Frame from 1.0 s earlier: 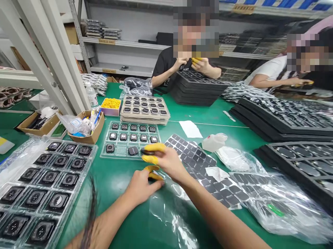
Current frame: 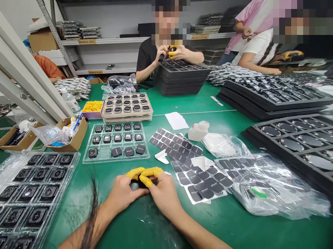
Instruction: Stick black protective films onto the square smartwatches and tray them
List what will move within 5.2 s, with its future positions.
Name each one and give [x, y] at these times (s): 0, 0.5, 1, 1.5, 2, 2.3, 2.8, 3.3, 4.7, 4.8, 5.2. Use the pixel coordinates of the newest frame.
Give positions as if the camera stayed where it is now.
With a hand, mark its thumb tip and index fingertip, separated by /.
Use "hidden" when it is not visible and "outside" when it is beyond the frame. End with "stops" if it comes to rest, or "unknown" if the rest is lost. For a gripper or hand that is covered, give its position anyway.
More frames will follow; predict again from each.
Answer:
square black smartwatch: [138, 183] [142, 180] [132, 178] [140, 175] [141, 173] [139, 171] [139, 176] [149, 191] [140, 176] [133, 168] [139, 175]
small white wiping cloth: [162, 157] [162, 157] [135, 175] [142, 180] [148, 165] [156, 159] [160, 157] stops
empty transparent backing sheet: [153, 221] [153, 221] [153, 221] [153, 221] [153, 221] [153, 221] [153, 221] [153, 221] [151, 208] [148, 208] [155, 211]
left hand: [147, 189]/[146, 172] [146, 193]/[146, 174] [143, 184]/[143, 170] [143, 185]/[143, 169] [146, 183]/[143, 169] [144, 180]/[139, 166] [141, 179]/[136, 168] [149, 196]/[153, 185] [144, 184]/[141, 170] [141, 177]/[136, 163] [142, 183]/[140, 170]
right hand: [143, 177]/[139, 176] [168, 173]/[168, 168] [142, 173]/[141, 172] [142, 173]/[139, 174] [147, 166]/[144, 166] [156, 160]/[154, 158] [156, 179]/[152, 166] [178, 148]/[184, 138] [167, 191]/[166, 183] [152, 198]/[149, 183] [172, 197]/[169, 187]

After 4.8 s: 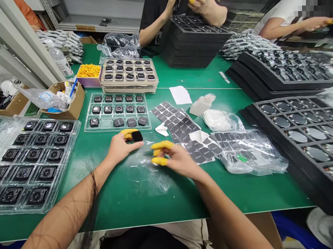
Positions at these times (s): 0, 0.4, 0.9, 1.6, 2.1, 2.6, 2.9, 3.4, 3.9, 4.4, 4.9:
square black smartwatch: [137, 136] [141, 143] [145, 150] [145, 148] [153, 155] [148, 147] [85, 115] [148, 149] [143, 143] [144, 142] [132, 133]
clear sheet of black films: [175, 119] [175, 119] [175, 119] [186, 112] [194, 104] [206, 93] [147, 140] [138, 165] stops
white-backed sheet of black films: hidden hidden hidden [184, 98] [190, 104] [196, 110] [200, 114] stops
left hand: [144, 145]/[139, 133] [144, 150]/[142, 139] [146, 155]/[148, 144] [147, 154]/[146, 143] [157, 164]/[156, 151] [155, 156]/[149, 141] [101, 116]/[80, 109] [153, 157]/[148, 143] [150, 150]/[144, 137] [151, 151]/[145, 136] [140, 139]/[134, 128]
right hand: [154, 160]/[152, 149] [172, 160]/[169, 152] [185, 126]/[189, 123] [206, 116]/[206, 115] unknown

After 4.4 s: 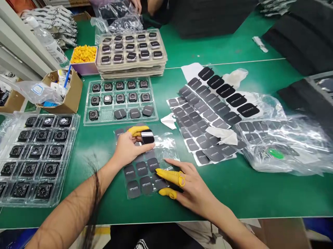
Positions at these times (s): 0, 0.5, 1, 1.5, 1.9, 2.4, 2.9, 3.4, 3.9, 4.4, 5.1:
square black smartwatch: [147, 137] [133, 127] [110, 119] [128, 127] [139, 138] [148, 145] [144, 136] [144, 138] [146, 140] [146, 140] [140, 132]
clear sheet of black films: [139, 164] [141, 162] [140, 156] [140, 154] [150, 163] stops
black protective film: hidden hidden hidden hidden hidden [161, 132] [161, 132] [161, 132] [161, 132] [161, 132] [160, 140]
left hand: [156, 147]/[149, 129] [142, 134]/[135, 121] [121, 125]/[110, 109] [137, 137]/[129, 120] [147, 147]/[140, 129] [152, 151]/[148, 136] [152, 147]/[145, 130] [152, 146]/[144, 130] [152, 148]/[146, 132] [154, 148]/[146, 131] [149, 139]/[141, 126]
right hand: [164, 188]/[158, 173] [144, 146]/[147, 128] [146, 135]/[144, 128] [159, 134]/[152, 131] [176, 135]/[170, 127] [168, 132]/[171, 124] [167, 131]/[165, 129] [165, 135]/[171, 122] [163, 134]/[170, 125] [164, 129]/[164, 126] [170, 143]/[174, 143]

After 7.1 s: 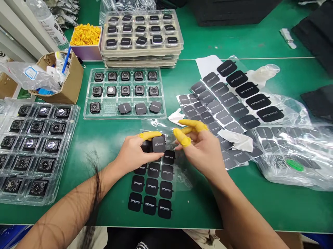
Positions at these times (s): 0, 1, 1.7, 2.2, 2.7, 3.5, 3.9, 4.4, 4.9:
square black smartwatch: [159, 144] [141, 115] [120, 110] [109, 107] stops
square black smartwatch: [95, 107] [95, 107] [94, 106] [153, 144] [159, 145] [159, 145] [145, 147] [145, 147] [156, 142]
small white wiping cloth: [176, 116] [176, 116] [176, 116] [176, 116] [176, 116] [189, 123] [149, 148] [150, 146] [156, 146]
black protective film: [159, 144] [142, 115] [120, 109] [109, 107] stops
left hand: [161, 154]/[161, 136] [166, 157]/[159, 143] [156, 152]/[157, 150] [163, 157]/[156, 144] [160, 154]/[162, 140] [161, 155]/[160, 138] [159, 154]/[161, 137] [158, 153]/[161, 138] [158, 151]/[158, 136]
right hand: [167, 138]/[173, 125] [139, 107]/[142, 107] [94, 110]/[95, 104] [155, 143]/[155, 134] unknown

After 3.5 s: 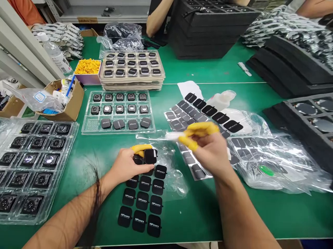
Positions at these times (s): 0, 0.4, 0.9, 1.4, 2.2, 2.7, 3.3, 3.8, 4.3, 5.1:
square black smartwatch: [150, 156] [138, 159] [138, 159] [148, 154] [144, 149] [142, 145] [141, 143] [151, 153] stops
small white wiping cloth: [174, 136] [142, 160] [142, 158] [148, 158] [168, 134] stops
black protective film: hidden hidden hidden hidden hidden [151, 144] [176, 152] [150, 152] stops
left hand: [153, 166]/[152, 151] [151, 165]/[152, 149] [150, 164]/[152, 150] [150, 162]/[150, 148] [151, 158]/[145, 142] [149, 154]/[143, 139] [147, 153]/[141, 137] [150, 160]/[150, 145] stops
right hand: [176, 137]/[180, 133] [150, 157]/[147, 154] [149, 158]/[147, 154] [150, 152]/[151, 152] [156, 149]/[154, 151] [157, 148]/[153, 144] [171, 154]/[168, 151] [155, 151]/[155, 149] [152, 153]/[154, 149] [153, 150]/[154, 145]

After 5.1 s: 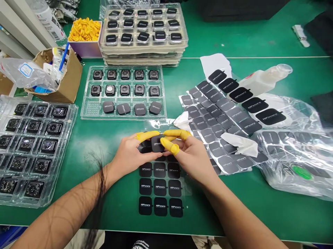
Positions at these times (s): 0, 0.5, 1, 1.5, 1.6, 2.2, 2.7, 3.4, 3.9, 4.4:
square black smartwatch: [158, 143] [157, 143] [158, 145] [158, 144] [158, 144] [159, 146] [95, 111] [91, 109] stops
square black smartwatch: [96, 91] [96, 91] [96, 91] [96, 91] [96, 91] [96, 91] [96, 91] [85, 87] [156, 143] [153, 139]
black protective film: [158, 143] [157, 143] [158, 145] [158, 144] [158, 144] [159, 146] [95, 111] [91, 109] stops
left hand: [159, 153]/[159, 136] [160, 152]/[159, 136] [159, 152]/[160, 136] [158, 152]/[160, 136] [158, 152]/[159, 135] [160, 157]/[161, 140] [157, 154]/[157, 150] [154, 151]/[157, 148] [161, 158]/[157, 135] [160, 154]/[154, 132]
right hand: [164, 142]/[164, 135] [163, 143]/[165, 140] [163, 144]/[164, 141] [161, 144]/[163, 141] [162, 144]/[167, 134] [158, 140]/[157, 134] [98, 104]/[100, 103] [84, 91]/[93, 87] [156, 145]/[155, 144] [187, 160]/[181, 159]

